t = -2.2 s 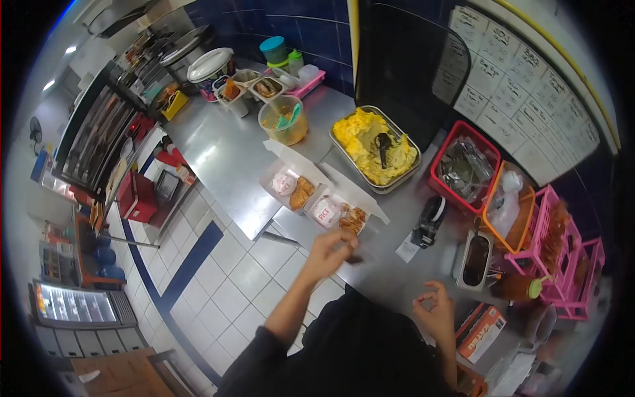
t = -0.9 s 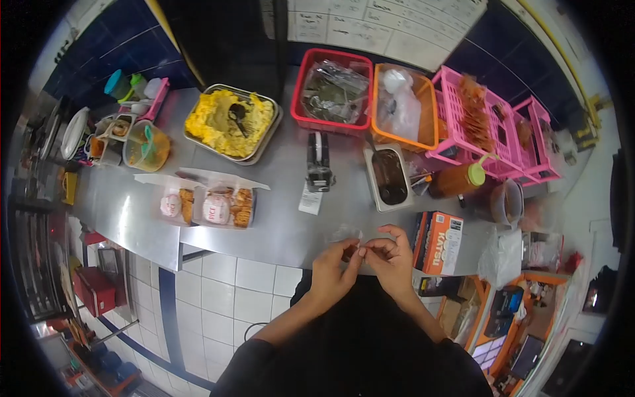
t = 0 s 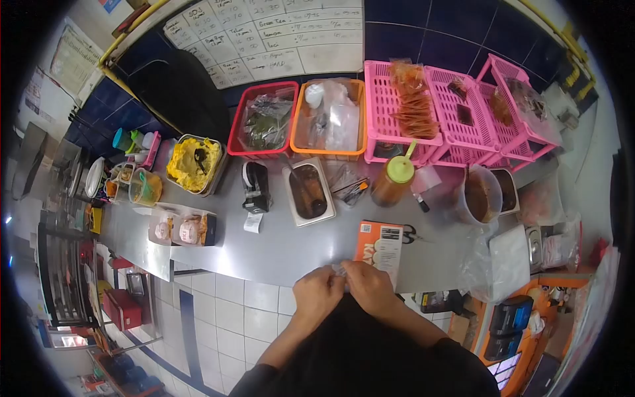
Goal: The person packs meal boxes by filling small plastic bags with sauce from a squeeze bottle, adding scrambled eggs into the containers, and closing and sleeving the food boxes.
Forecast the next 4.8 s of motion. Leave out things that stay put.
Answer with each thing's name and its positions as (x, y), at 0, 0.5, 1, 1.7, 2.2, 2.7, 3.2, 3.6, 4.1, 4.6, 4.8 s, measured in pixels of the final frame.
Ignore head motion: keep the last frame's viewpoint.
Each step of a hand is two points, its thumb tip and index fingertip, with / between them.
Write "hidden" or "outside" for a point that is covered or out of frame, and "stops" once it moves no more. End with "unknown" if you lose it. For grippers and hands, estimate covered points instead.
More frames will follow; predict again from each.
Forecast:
small clear plastic sauce bag: (338, 270) hidden hidden (326, 272) (347, 267) (361, 263) (363, 261) (366, 262) (364, 259) (360, 263) (354, 265)
sauce squeeze bottle with green cap: (393, 182) (393, 182) (393, 182) (394, 181) (400, 188) (426, 166) (428, 171) (430, 172) (427, 175) (419, 179) (410, 181)
left hand: (337, 275)/(332, 278) (337, 288)/(335, 296) (353, 304)/(345, 272) (308, 265)/(330, 246) (337, 267)/(351, 246) (346, 244)/(369, 237) (348, 241)/(377, 234) (353, 241)/(383, 235) (352, 240)/(381, 233) (348, 246)/(375, 239) (340, 248)/(368, 239)
right hand: (345, 279)/(344, 263) (345, 315)/(353, 301) (351, 288)/(345, 286) (382, 198)/(412, 162) (393, 198)/(404, 183) (413, 202)/(400, 209) (415, 202)/(402, 212) (417, 206)/(403, 217) (411, 210)/(396, 222) (403, 216)/(387, 229) (407, 202)/(391, 205)

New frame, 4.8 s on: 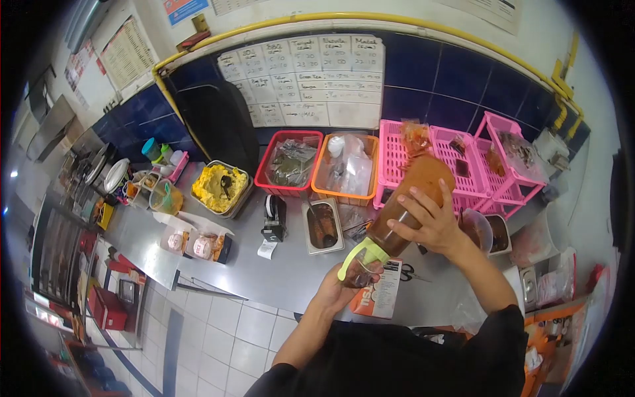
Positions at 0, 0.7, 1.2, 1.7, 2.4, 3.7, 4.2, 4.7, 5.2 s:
small clear plastic sauce bag: (359, 275) (303, 265) (246, 288) (180, 300) (178, 281) (187, 282) (166, 252) hidden hidden
sauce squeeze bottle with green cap: (408, 210) (394, 213) stops
clear packet of green seaweed: hidden hidden hidden hidden hidden hidden (215, 251) (201, 235) (201, 235)
left hand: (350, 258)/(372, 255) (278, 256)/(305, 247) (234, 283)/(253, 273) (182, 298)/(189, 292) (168, 277)/(172, 278) (184, 279)/(192, 277) (162, 247)/(174, 244) (187, 234)/(184, 228) (177, 234)/(175, 227)
right hand: (404, 223)/(392, 221) (384, 222)/(403, 198) (342, 252)/(344, 234) (173, 298)/(173, 294) (186, 281)/(192, 262) (295, 164)/(297, 157) (186, 234)/(190, 237) (242, 180)/(248, 179) (265, 160)/(273, 156)

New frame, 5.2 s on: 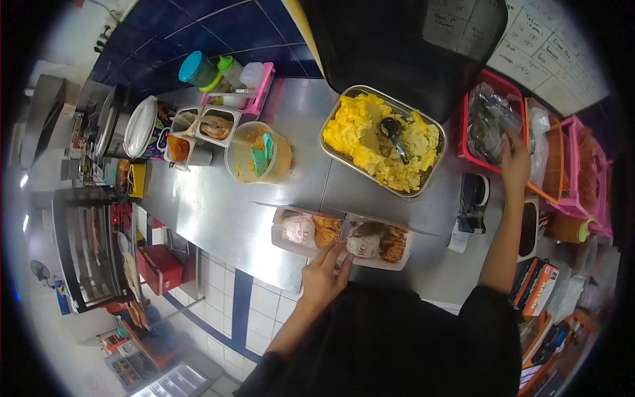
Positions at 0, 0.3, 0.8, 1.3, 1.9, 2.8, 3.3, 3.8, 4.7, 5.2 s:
clear packet of green seaweed: (506, 121) (365, 220) (293, 217) stops
black serving spoon: (394, 135) (394, 135) (387, 121) (371, 131) (402, 166) (411, 179) (441, 188) (394, 253) (358, 117) (369, 120)
scoop of scrambled egg: hidden hidden hidden hidden hidden hidden (432, 180) (383, 258) stops
left hand: (353, 260)/(343, 244) (364, 265)/(361, 250) (271, 263)/(265, 252) (304, 262)/(302, 252) (298, 269)/(297, 259) (282, 278)/(282, 272) (282, 279)/(282, 273) (297, 276)/(301, 270) (285, 272)/(287, 265) (296, 260)/(298, 255)
right hand: (505, 138)/(510, 130) (390, 229)/(386, 224) (392, 132)/(399, 127) (383, 147)/(374, 135) (417, 173)/(417, 169) (406, 172)/(410, 177) (454, 201)/(455, 207) (395, 275)/(401, 279) (374, 131)/(369, 125) (374, 131)/(373, 130)

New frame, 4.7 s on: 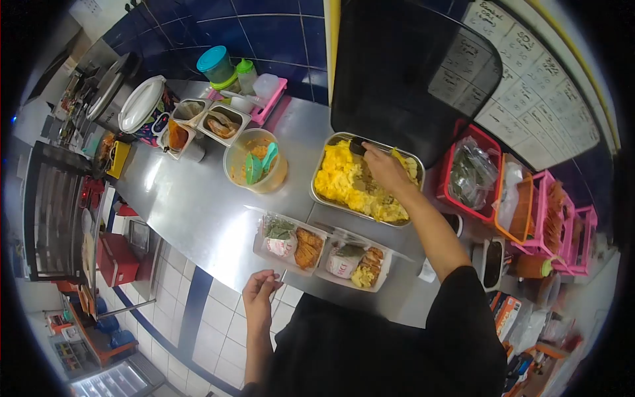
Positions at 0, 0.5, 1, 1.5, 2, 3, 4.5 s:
black serving spoon: (358, 148) (367, 152) (376, 191) (390, 200) (397, 217) (309, 255) (294, 271)
scoop of scrambled egg: hidden hidden hidden hidden (391, 211) (293, 265) (286, 266)
left hand: (270, 278)/(273, 273) (282, 269)/(284, 264) (283, 268)/(285, 263) (274, 270)/(276, 265) (258, 280)/(259, 274) (244, 289)/(247, 284) (273, 266)/(289, 261)
right hand: (372, 162)/(369, 156) (372, 162)/(371, 162) (393, 201)/(387, 198) (391, 197)/(393, 198) (414, 224)/(415, 224) (314, 268)/(318, 265) (307, 275)/(304, 270)

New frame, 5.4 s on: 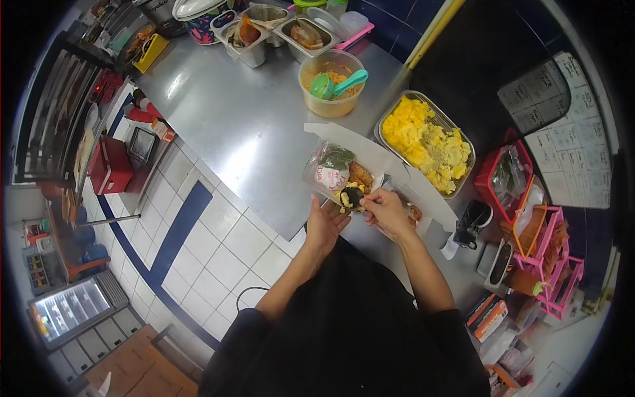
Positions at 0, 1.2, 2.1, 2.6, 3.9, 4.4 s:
orange Mang Katsu meal box: (405, 208) (405, 208) (405, 208) (405, 208) (405, 208) (427, 261)
black serving spoon: (354, 198) (421, 238) (361, 204) (353, 197) (437, 161) (437, 161)
left hand: (315, 194)/(340, 200) (325, 185)/(337, 190) (307, 192)/(320, 194) (304, 192)/(317, 193) (433, 238)/(440, 225) (419, 256)/(420, 234)
right hand: (362, 200)/(365, 201) (420, 250)/(422, 251) (373, 221)/(377, 216) (367, 209)/(368, 203) (464, 277)/(489, 276) (435, 288)/(450, 276)

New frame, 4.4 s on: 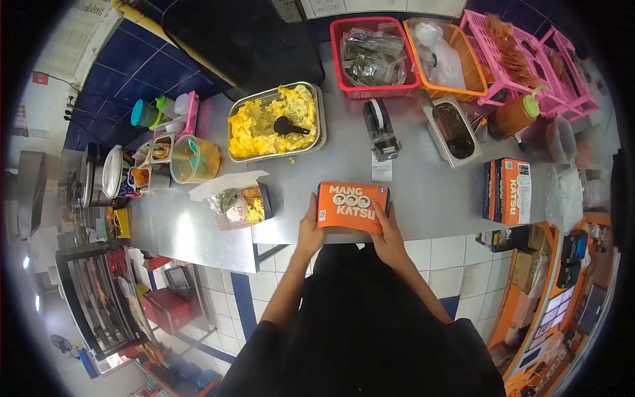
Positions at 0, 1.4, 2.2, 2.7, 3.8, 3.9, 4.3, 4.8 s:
orange Mang Katsu meal box: (352, 206) (353, 202) (352, 206) (353, 211) (428, 201) stops
left hand: (326, 212)/(315, 194) (311, 212)/(303, 193) (318, 198)/(315, 206) (327, 235)/(335, 191) (383, 137)/(384, 141) (384, 139)/(385, 143) (381, 126)/(374, 127) (388, 156)/(390, 157)
right hand: (371, 226)/(373, 203) (386, 215)/(382, 192) (378, 200)/(380, 194) (368, 237)/(345, 202) (429, 227)/(444, 204) stops

